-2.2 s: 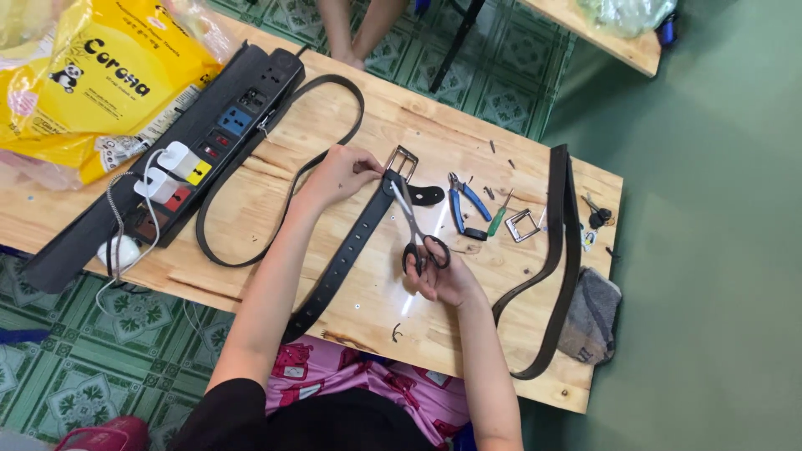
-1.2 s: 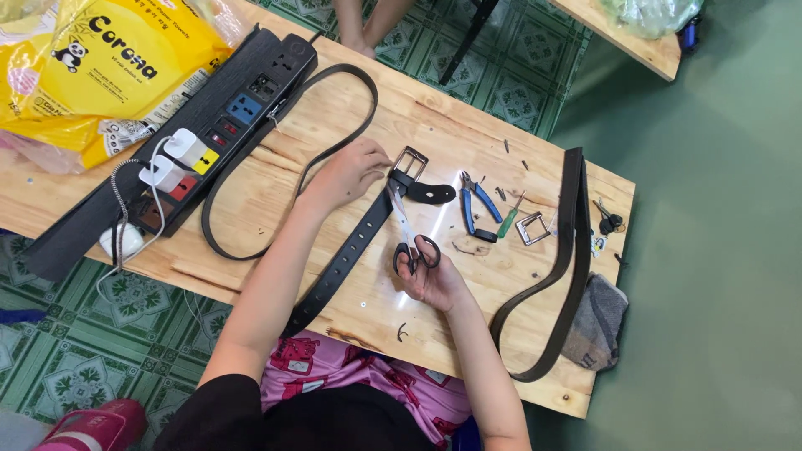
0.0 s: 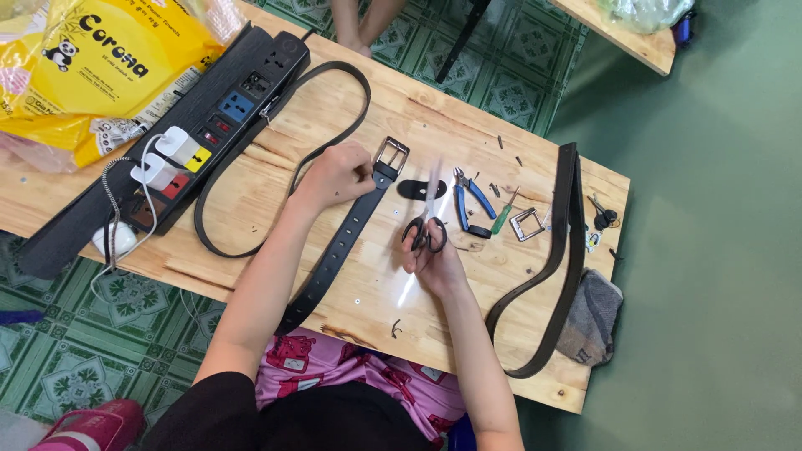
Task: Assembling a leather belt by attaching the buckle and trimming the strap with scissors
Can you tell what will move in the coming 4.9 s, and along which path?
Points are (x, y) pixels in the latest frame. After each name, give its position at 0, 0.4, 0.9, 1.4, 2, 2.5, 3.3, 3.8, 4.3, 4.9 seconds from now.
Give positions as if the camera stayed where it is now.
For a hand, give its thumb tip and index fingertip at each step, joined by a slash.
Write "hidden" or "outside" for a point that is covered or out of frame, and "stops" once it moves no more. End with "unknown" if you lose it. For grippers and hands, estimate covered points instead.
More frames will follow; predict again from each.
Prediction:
black leather belt with holes and buckle: (346, 236) (350, 239) (371, 226) (383, 229) stops
large black-handled scissors: (427, 213) (464, 209) (478, 210) (434, 217) (443, 215) (428, 218) (415, 213) stops
left hand: (374, 176)/(363, 177) (415, 142)/(408, 135) (448, 126)/(450, 115) (414, 161)/(416, 152) (416, 169)/(414, 167) (419, 159)/(413, 158) stops
right hand: (431, 221)/(412, 233) (465, 216)/(449, 228) (476, 218)/(456, 228) (435, 225)/(422, 243) (447, 222)/(432, 240) (436, 225)/(416, 244) (419, 220)/(401, 237) (412, 217)/(399, 231) stops

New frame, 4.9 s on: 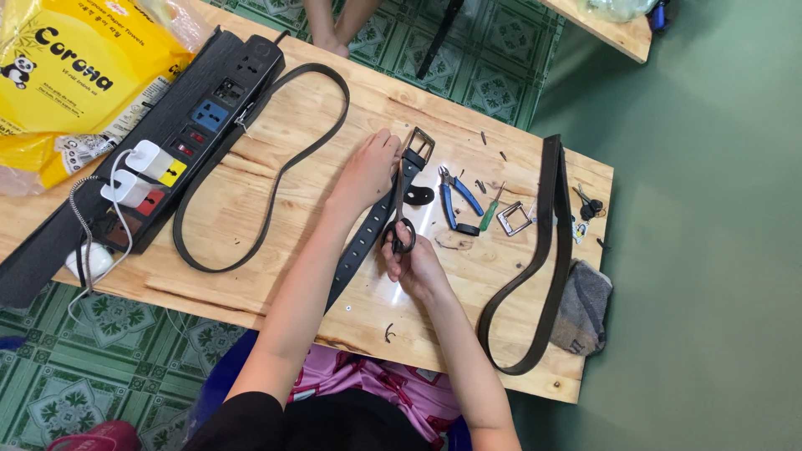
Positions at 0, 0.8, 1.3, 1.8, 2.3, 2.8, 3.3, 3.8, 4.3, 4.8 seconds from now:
black leather belt with holes and buckle: (365, 238) (370, 239) (370, 239) (370, 239) (370, 239) (373, 242) (373, 252) (377, 244) stops
large black-handled scissors: (400, 214) (407, 215) (451, 208) (460, 207) (457, 207) (462, 206) (462, 210) (456, 205) (462, 206) (480, 208)
left hand: (396, 161)/(394, 160) (372, 138)/(367, 137) (390, 216)/(378, 222) (402, 160)/(402, 152) (403, 173)/(399, 102) (422, 199)/(408, 178) (418, 196)/(424, 173) (427, 182)/(427, 160) (416, 157)/(411, 159) (419, 162)/(414, 155)
right hand: (398, 221)/(388, 235) (406, 222)/(395, 236) (442, 218)/(432, 227) (453, 214)/(440, 222) (450, 215)/(438, 224) (449, 215)/(440, 225) (447, 213)/(450, 220) (447, 222)/(461, 230) (449, 220)/(462, 231) (468, 220)/(488, 215)

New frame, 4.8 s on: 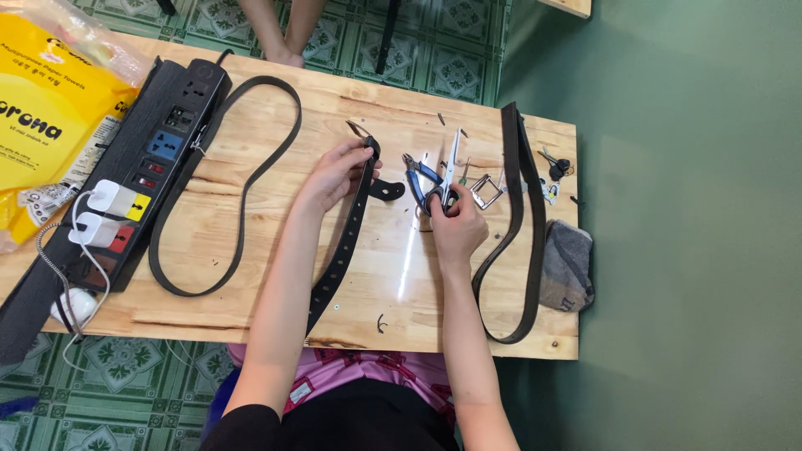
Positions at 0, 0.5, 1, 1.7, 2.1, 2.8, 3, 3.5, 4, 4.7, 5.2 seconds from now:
black leather belt with holes and buckle: (351, 233) (348, 231) (347, 230) (367, 236) (359, 246) (353, 253) (352, 254) (352, 253) (354, 254) (352, 250) (350, 248)
large black-handled scissors: (446, 185) (417, 187) (424, 191) (435, 189) (429, 192) stops
left hand: (375, 151)/(371, 145) (373, 145)/(366, 137) (370, 145)/(364, 127) (396, 164)/(404, 153) (399, 178)/(398, 172) (409, 195)/(410, 187) (406, 193)/(409, 188) (404, 190)/(407, 184) (405, 190)/(407, 184) (395, 174)/(396, 167) (392, 171)/(396, 164)
right hand: (436, 199)/(453, 191) (408, 202)/(418, 191) (407, 208)/(412, 198) (421, 199)/(424, 187) (415, 197)/(425, 183) (418, 184)/(427, 183) (420, 185)/(431, 176) (433, 184)/(435, 172) (423, 187)/(431, 172) (401, 199)/(401, 187) (400, 200)/(395, 193)

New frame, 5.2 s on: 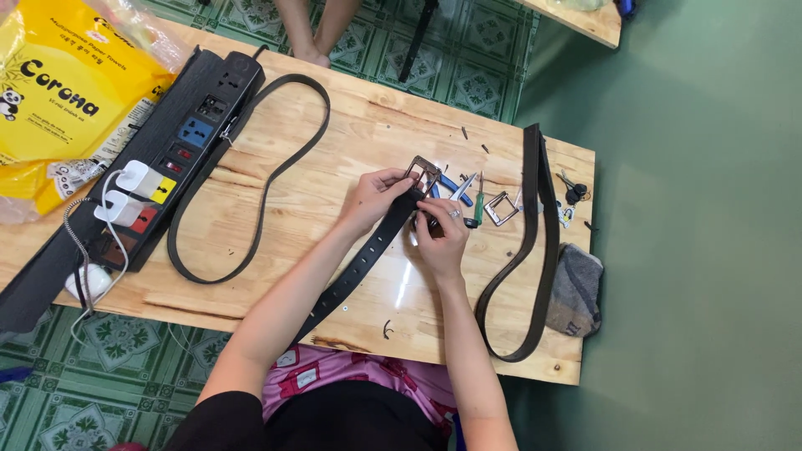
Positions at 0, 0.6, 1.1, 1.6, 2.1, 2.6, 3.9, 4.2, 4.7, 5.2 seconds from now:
black leather belt with holes and buckle: (367, 253) (367, 255) (367, 257) (364, 259) (365, 261) (369, 258) (370, 261) (367, 266) (361, 271) (362, 271)
left hand: (414, 181)/(418, 175) (414, 193)/(422, 177) (413, 195)/(418, 178) (410, 191)/(415, 174) (410, 186)/(407, 163) (409, 196)/(408, 167) (409, 191)/(414, 179) (406, 225)/(412, 181) (403, 221)/(409, 182) (406, 233)/(410, 198)
right hand: (420, 210)/(417, 203) (413, 211)/(415, 208) (411, 213)/(414, 209) (404, 219)/(408, 215) (406, 218)/(412, 215) (412, 217)/(422, 216) (417, 217)/(434, 210) (417, 215)/(428, 213) (413, 221)/(423, 203) (422, 221)/(422, 213)

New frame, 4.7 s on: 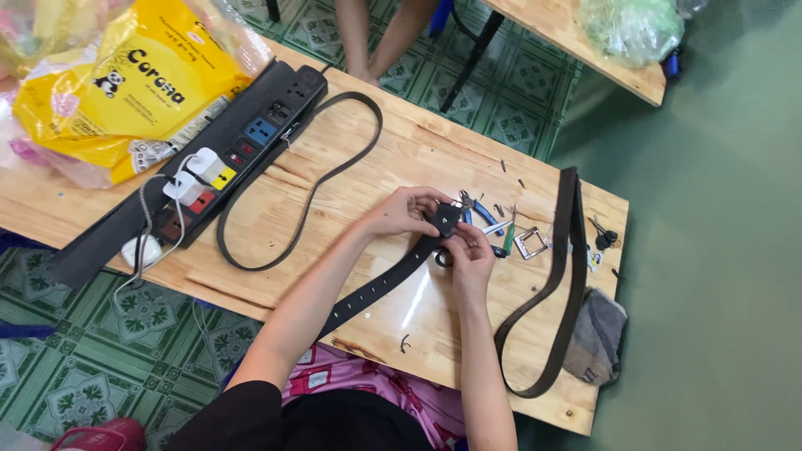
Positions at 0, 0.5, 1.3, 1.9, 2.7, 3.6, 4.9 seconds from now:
left hand: (438, 236)/(449, 200) (440, 248)/(449, 215) (441, 259)/(455, 227) (447, 248)/(460, 211) (451, 244)/(466, 204) (453, 243)/(466, 208) (444, 239)/(454, 204)
right hand: (447, 239)/(459, 223) (455, 240)/(456, 233) (447, 254)/(453, 243) (453, 245)/(460, 236) (458, 239)/(465, 230) (463, 238)/(470, 234) (457, 241)/(460, 236)

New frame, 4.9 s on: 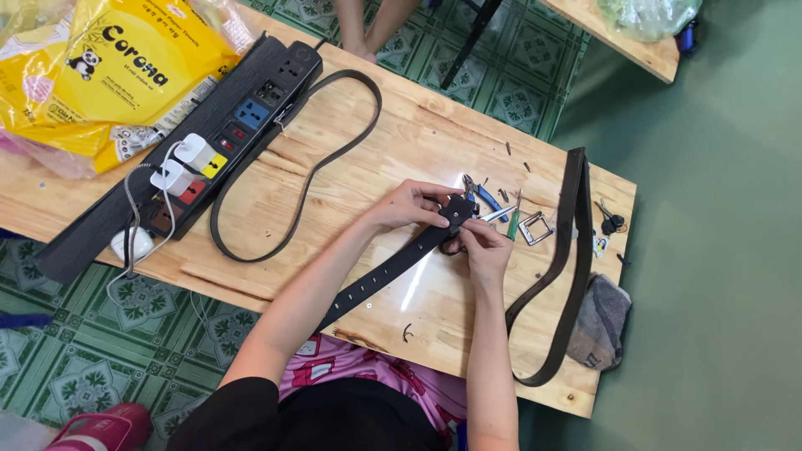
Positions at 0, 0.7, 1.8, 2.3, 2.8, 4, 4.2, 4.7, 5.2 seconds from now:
left hand: (446, 228)/(457, 191) (445, 225)/(454, 188) (439, 220)/(448, 189) (441, 217)/(442, 187) stops
right hand: (459, 229)/(462, 224) (461, 223)/(487, 206) (456, 223)/(467, 202) (455, 224)/(462, 209) (455, 223)/(459, 208) (462, 221)/(466, 212) (463, 221)/(466, 213) (460, 217)/(470, 209) (458, 219)/(473, 208)

